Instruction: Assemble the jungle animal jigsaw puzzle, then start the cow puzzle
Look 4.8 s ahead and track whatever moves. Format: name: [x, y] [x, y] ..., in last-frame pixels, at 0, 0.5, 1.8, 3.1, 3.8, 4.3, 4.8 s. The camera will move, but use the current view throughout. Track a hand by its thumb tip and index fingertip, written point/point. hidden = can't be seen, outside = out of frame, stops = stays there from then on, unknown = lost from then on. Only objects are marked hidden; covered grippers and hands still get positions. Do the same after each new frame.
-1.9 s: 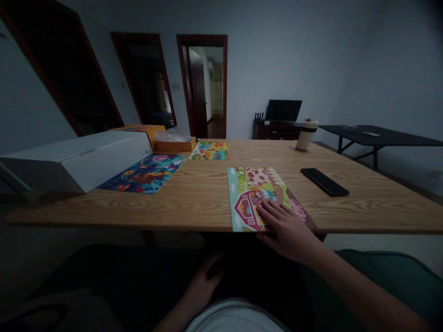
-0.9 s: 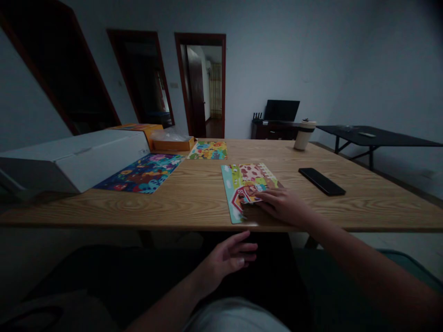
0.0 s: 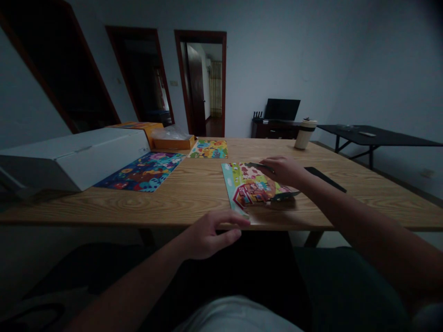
bunch of colorful puzzle pieces: hidden hidden [285, 192] [238, 169] [254, 169] [286, 196] [283, 205]
left hand: [241, 236]/[251, 228] [243, 217]/[248, 212] [242, 217]/[246, 213] [238, 171]/[238, 168] [233, 171]/[233, 164] [244, 192]/[244, 188] [245, 200]/[247, 196]

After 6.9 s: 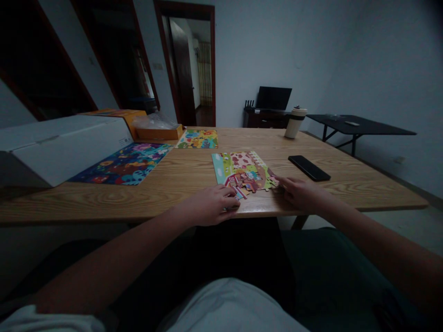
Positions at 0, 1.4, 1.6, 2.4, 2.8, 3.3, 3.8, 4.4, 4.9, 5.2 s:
bunch of colorful puzzle pieces: [278, 186] [240, 164] [233, 167] [239, 200] [242, 199] [238, 197] [240, 195] [237, 196] [238, 203] [234, 205]
left hand: [235, 213]/[236, 212] [245, 168]/[245, 158] [239, 169]/[237, 165] [232, 205]/[235, 197] [234, 207]/[242, 194] [230, 197]/[234, 192] [231, 202]/[241, 192] [238, 208]/[240, 195] [238, 218]/[238, 204] [227, 218]/[235, 207]

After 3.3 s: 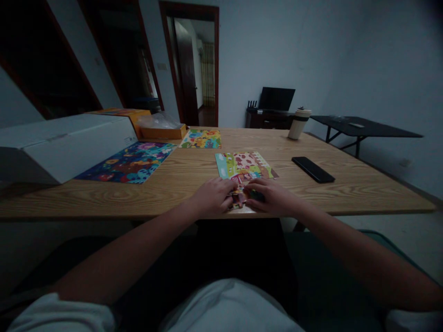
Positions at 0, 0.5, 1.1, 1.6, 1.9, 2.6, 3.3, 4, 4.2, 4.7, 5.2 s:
bunch of colorful puzzle pieces: [242, 196] [244, 195] [240, 195] [241, 203] [237, 205] [216, 194] stops
left hand: [234, 197]/[237, 192] [235, 202]/[244, 193] [242, 208]/[243, 195] [241, 217]/[241, 203] [231, 217]/[239, 207] [224, 197]/[226, 190] stops
right hand: [248, 203]/[243, 192] [249, 201]/[242, 181] [243, 190]/[242, 187] [247, 212]/[239, 192] [247, 207]/[239, 194] [249, 185]/[243, 181] [260, 186]/[249, 181] [254, 195]/[245, 190] [260, 186]/[251, 181] [248, 205]/[241, 202] [254, 181]/[250, 179]

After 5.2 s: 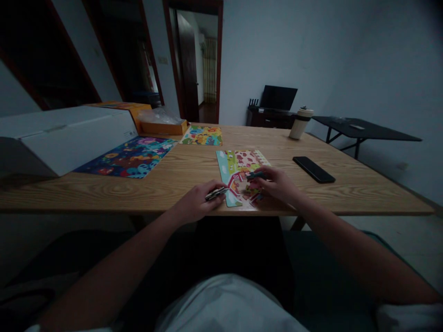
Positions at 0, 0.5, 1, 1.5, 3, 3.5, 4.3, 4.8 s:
bunch of colorful puzzle pieces: [216, 193] [215, 191] [213, 187] [228, 189] [201, 155] [194, 155] stops
yellow-green puzzle pieces: hidden hidden hidden hidden [265, 165] [264, 165] [261, 166] [235, 156]
left hand: [224, 198]/[226, 190] [224, 195]/[226, 188] [222, 191]/[223, 184] [226, 176]/[236, 179] [211, 158]/[203, 154] [226, 168]/[224, 162] [226, 169]/[224, 163] [234, 160]/[233, 156]
right hand: [255, 180]/[250, 177] [255, 207]/[245, 194] [256, 216]/[244, 209] [244, 195]/[235, 179] [265, 147]/[266, 150] [265, 150]/[266, 152] [262, 164]/[259, 158] [237, 154]/[236, 147]

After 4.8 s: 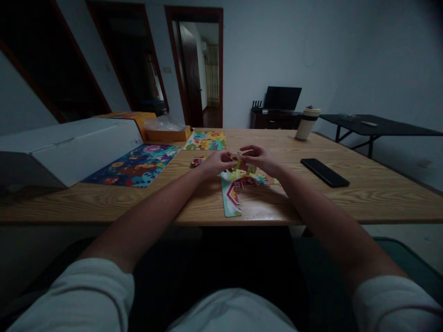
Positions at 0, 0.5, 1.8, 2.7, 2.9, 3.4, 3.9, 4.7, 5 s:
cow-spotted puzzle section: [251, 163] [251, 163] [251, 163] [251, 161] [251, 162] [251, 153] [259, 136] [228, 147] [229, 149]
left hand: [238, 165]/[237, 161] [233, 164]/[234, 159] [220, 174]/[222, 163] [232, 183]/[233, 176] [232, 182]/[233, 176] [234, 182]/[234, 176] [238, 181]/[238, 173] [223, 147]/[219, 141] [222, 148]/[219, 142]
right hand: [242, 159]/[241, 151] [240, 162]/[241, 156] [264, 147]/[265, 149] [258, 153]/[257, 155] [257, 154]/[255, 154] [255, 150]/[255, 145] [262, 134]/[261, 129] [236, 146]/[236, 142] [236, 148]/[236, 146]

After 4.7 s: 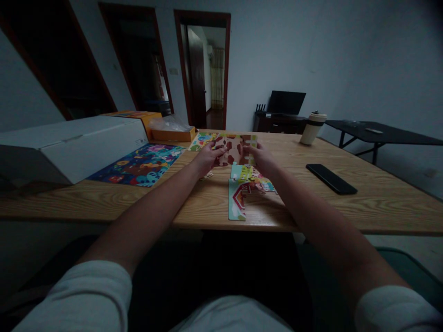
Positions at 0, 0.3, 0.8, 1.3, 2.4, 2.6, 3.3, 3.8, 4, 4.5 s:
cow-spotted puzzle section: [234, 149] [235, 152] [233, 153] [233, 154] [233, 155] [233, 153] [231, 149] [229, 156] [226, 157] [229, 164]
left hand: [229, 149]/[225, 143] [228, 150]/[225, 144] [231, 152]/[227, 143] [232, 153]/[227, 144] [228, 143]/[232, 151] [235, 153]/[234, 151] [231, 148]/[227, 148] [234, 156]/[233, 153] [233, 157]/[232, 152] [236, 163]/[234, 152]
right hand: [242, 148]/[242, 144] [241, 151]/[242, 149] [238, 153]/[239, 150] [239, 153]/[239, 151] [233, 154]/[235, 153] [233, 152]/[235, 153] [246, 145]/[242, 148] [230, 158]/[228, 155] [225, 173]/[233, 138] [226, 176]/[224, 146]

